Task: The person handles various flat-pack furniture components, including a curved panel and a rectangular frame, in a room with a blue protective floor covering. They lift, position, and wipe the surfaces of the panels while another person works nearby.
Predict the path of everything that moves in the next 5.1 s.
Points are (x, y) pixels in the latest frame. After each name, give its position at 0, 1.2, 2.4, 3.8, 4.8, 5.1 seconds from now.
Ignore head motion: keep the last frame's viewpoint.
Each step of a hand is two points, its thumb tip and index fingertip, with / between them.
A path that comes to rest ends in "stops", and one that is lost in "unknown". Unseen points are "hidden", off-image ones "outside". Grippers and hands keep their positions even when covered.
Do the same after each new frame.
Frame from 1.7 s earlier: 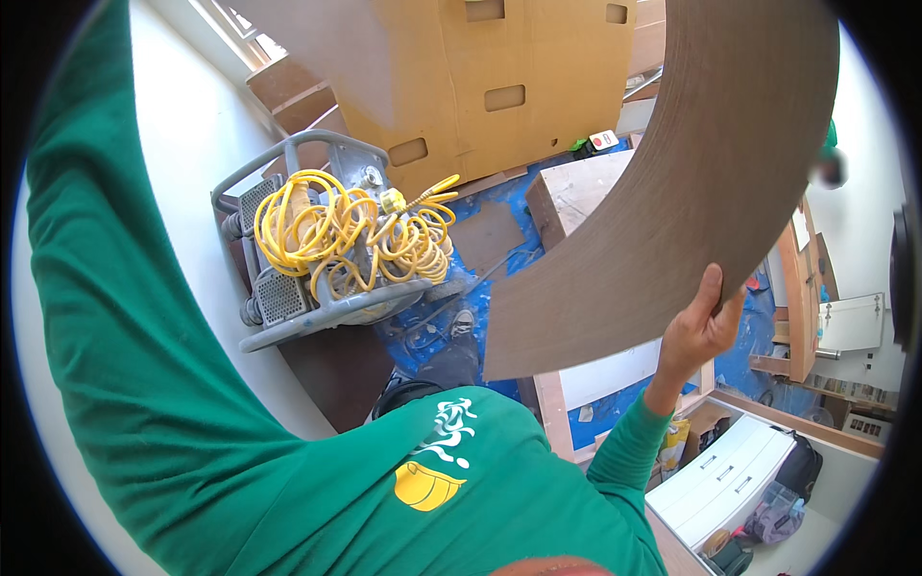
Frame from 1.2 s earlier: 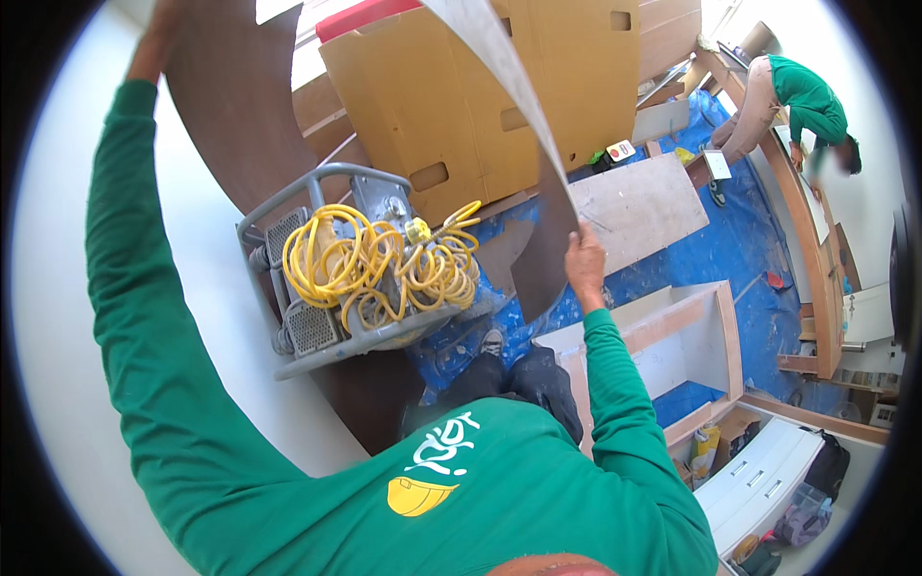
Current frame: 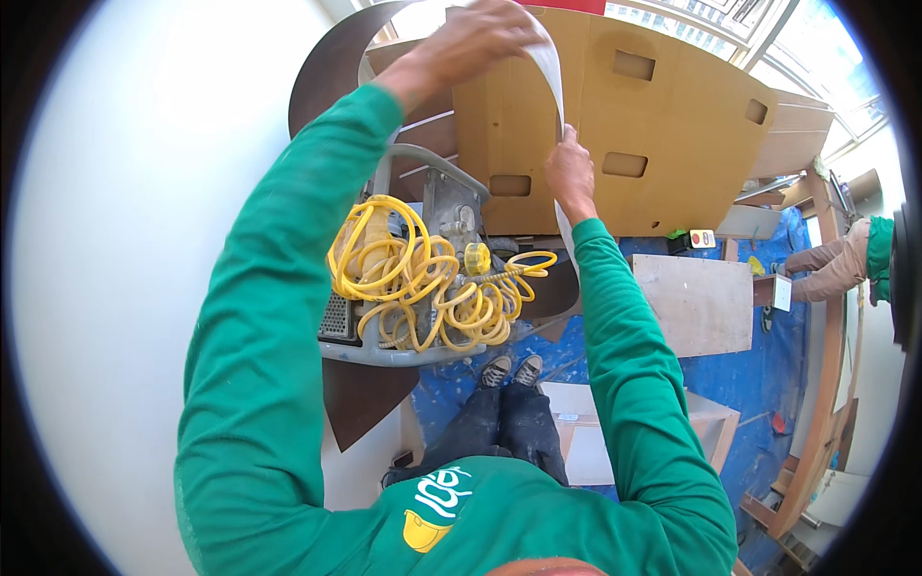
curved brown laminate sheet: (545, 58) (510, 56) (464, 122) (465, 119) (461, 158) (473, 164)
left hand: (503, 46)/(531, 24) (299, 73)/(301, 67) (308, 87)/(311, 70) (326, 97)/(332, 103) (321, 123)/(324, 125) (344, 117)/(335, 129)
right hand: (559, 145)/(569, 128) (601, 207)/(612, 191) (556, 257)/(571, 223) (513, 248)/(520, 215) (552, 367)/(570, 350) (546, 438)/(565, 432)

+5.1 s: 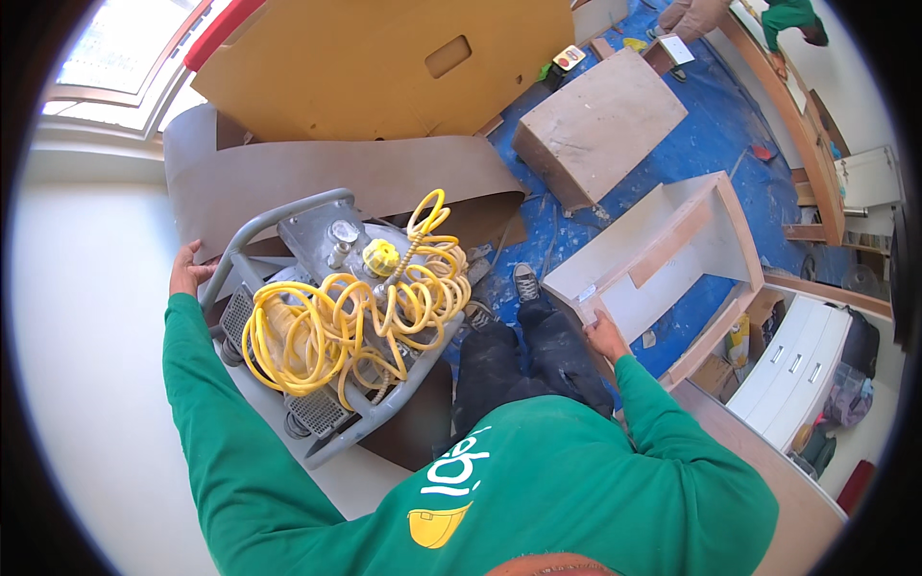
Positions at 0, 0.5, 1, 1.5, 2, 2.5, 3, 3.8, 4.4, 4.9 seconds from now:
curved brown laminate sheet: (331, 168) (536, 271) stops
left hand: (203, 236)/(207, 249) (158, 223)/(153, 259) (164, 422)/(161, 285) (604, 342)/(593, 309) (663, 343)/(653, 332) (575, 313)/(568, 307) (553, 310)/(545, 306) (673, 443)/(681, 426) (670, 496)/(671, 489) (673, 494)/(674, 485)
right hand: (586, 327)/(597, 309) (592, 386)/(604, 375) (600, 368)/(602, 359) (628, 445)/(625, 440) (579, 470)/(574, 464) (557, 477)/(554, 467) (547, 487)/(544, 479) (697, 498)/(698, 492) (715, 473)/(713, 451) (688, 449)/(675, 438)

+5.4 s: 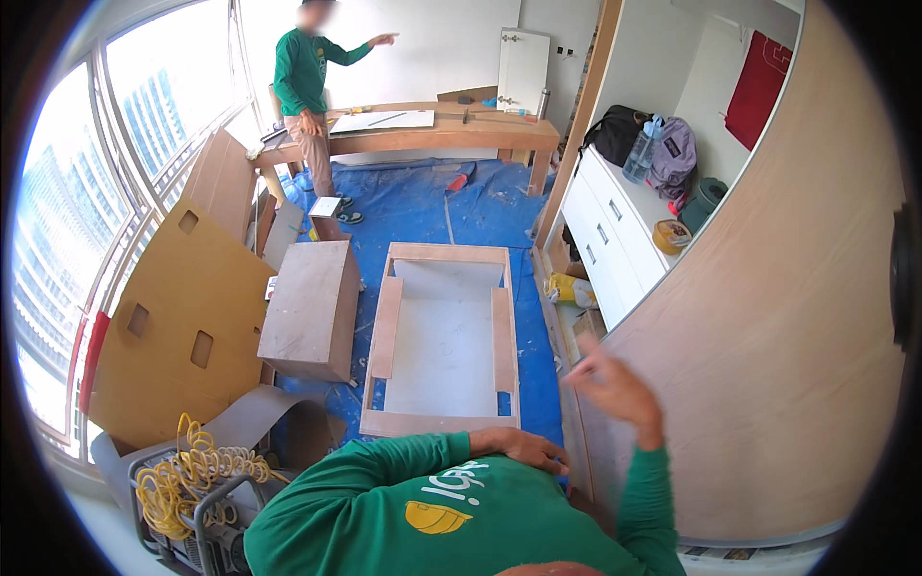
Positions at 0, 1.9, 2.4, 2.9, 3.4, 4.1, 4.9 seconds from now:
left hand: (565, 471)/(564, 466) (583, 477)/(581, 496) (577, 467)/(581, 484) (574, 464)/(581, 479) (554, 465)/(558, 468) (538, 473)/(537, 467) (546, 471)/(540, 460)

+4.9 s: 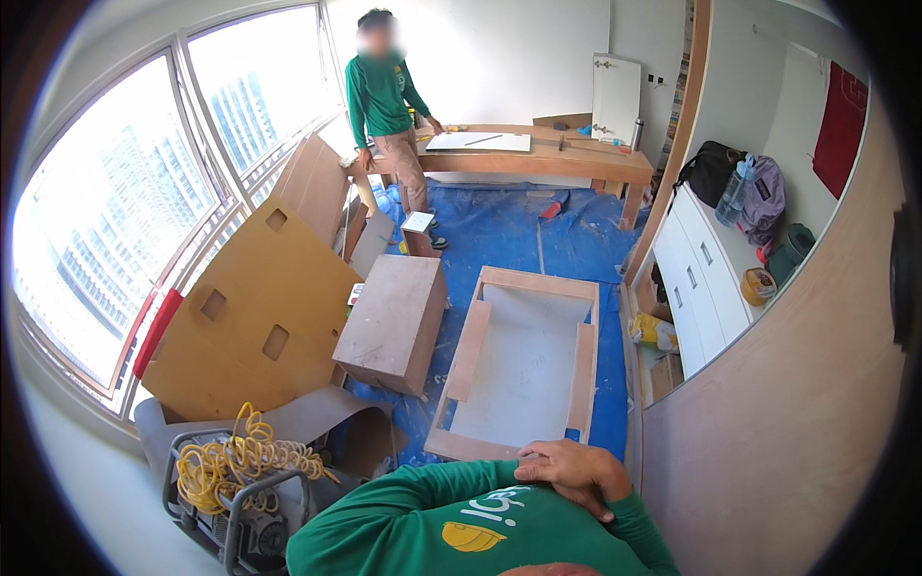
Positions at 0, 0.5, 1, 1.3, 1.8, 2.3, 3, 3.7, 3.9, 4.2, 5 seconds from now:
left hand: (604, 518)/(599, 506) (599, 522)/(595, 507) (594, 522)/(592, 506) (589, 522)/(587, 505) (590, 514)/(587, 494) (589, 519)/(586, 497) (593, 523)/(589, 498) (621, 514)/(608, 494) (644, 504)/(625, 489) (649, 492)/(621, 481) (624, 481)/(609, 471)
right hand: (521, 473)/(524, 456) (515, 478)/(517, 465) (518, 477)/(520, 467) (517, 476)/(521, 463) (526, 467)/(525, 456) (524, 473)/(525, 460) (522, 473)/(526, 460) (553, 474)/(546, 463) (586, 473)/(571, 466) (591, 467)/(573, 462) (560, 449)/(548, 439)

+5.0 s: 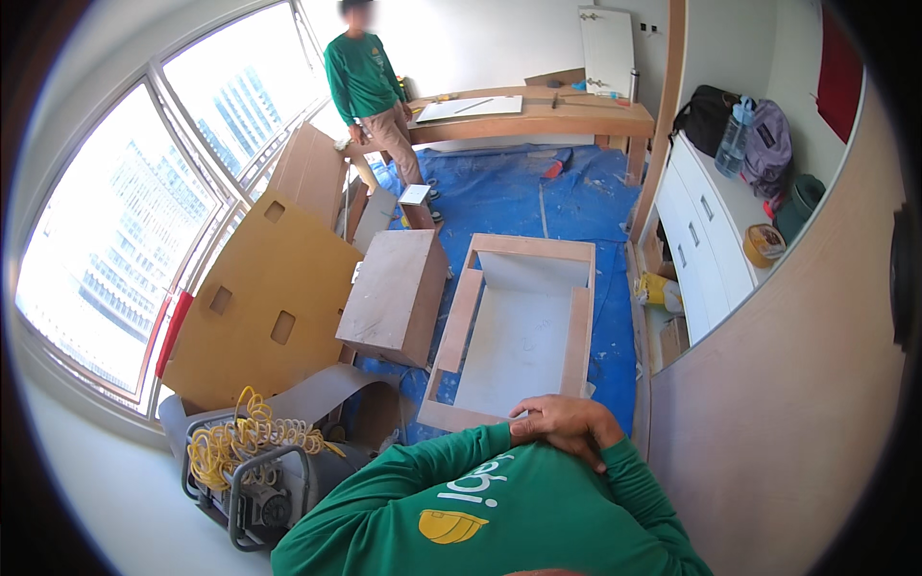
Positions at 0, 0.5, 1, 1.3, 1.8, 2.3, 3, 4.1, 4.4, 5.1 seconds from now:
plywood cabinet frame with white interior: (516, 328) (516, 328) (516, 328) (516, 328) (525, 338) (531, 336) (544, 278) (533, 252) (534, 238) (536, 207)
long thin grey edging strip: hidden hidden hidden hidden hidden hidden (461, 359) (461, 359) (461, 359) (446, 248)
left hand: (600, 462)/(590, 449) (610, 474)/(613, 466) (507, 442)/(500, 418) (529, 451)/(522, 423) (531, 431)/(508, 433) (525, 424)/(503, 429) (548, 247)/(514, 260) (460, 245)/(442, 248) (460, 227)/(445, 235) (469, 187)/(456, 201)
right hand: (517, 427)/(514, 414) (540, 420)/(535, 415) (596, 469)/(616, 465) (572, 479)/(596, 471) (618, 514)/(609, 525) (612, 511)/(607, 517) (568, 331)/(608, 311) (598, 237)/(627, 224) (596, 217)/(623, 209) (606, 211)/(641, 207)

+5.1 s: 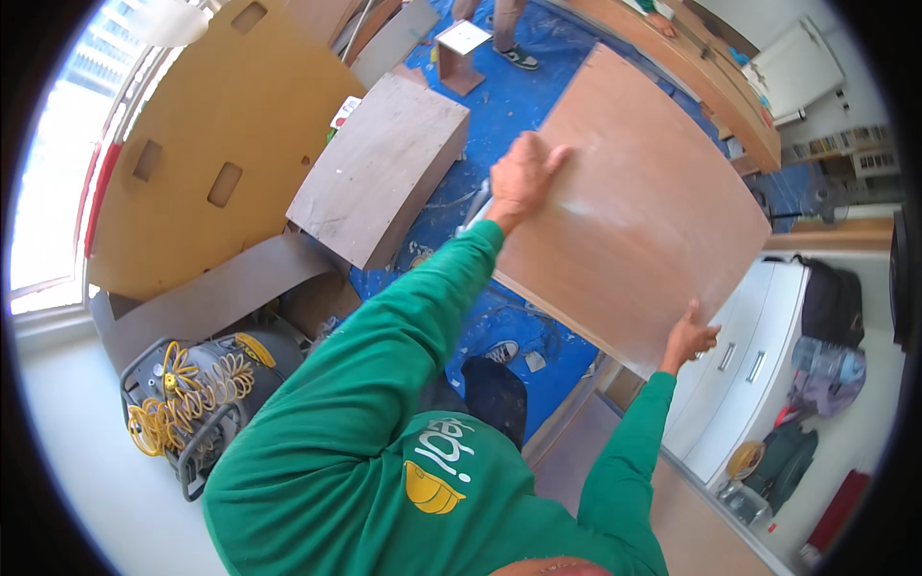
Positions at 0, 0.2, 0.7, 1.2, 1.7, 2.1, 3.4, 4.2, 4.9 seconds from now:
plywood cabinet frame with white interior: (627, 216) (615, 206) (614, 196) (630, 177) (642, 159) (648, 151) (631, 156) (623, 158) (647, 150)
long thin grey edging strip: (474, 206) (492, 210) (513, 183) (494, 208) (499, 168) (516, 162) (382, 55) (126, 329) (282, 288)
left hand: (566, 151)/(531, 148) (579, 162)/(546, 153) (587, 151)/(559, 139) (606, 96)/(581, 95) (610, 73)/(590, 79) (617, 72)/(596, 78) (339, 21)/(339, 31) unknown
right hand: (691, 298)/(719, 325) (663, 275)/(698, 297) (663, 247)/(690, 274) (674, 180)/(703, 202) (672, 150)/(700, 166) (674, 147)/(701, 161) (681, 152)/(707, 167) (682, 154)/(707, 168) (641, 184)/(670, 182)

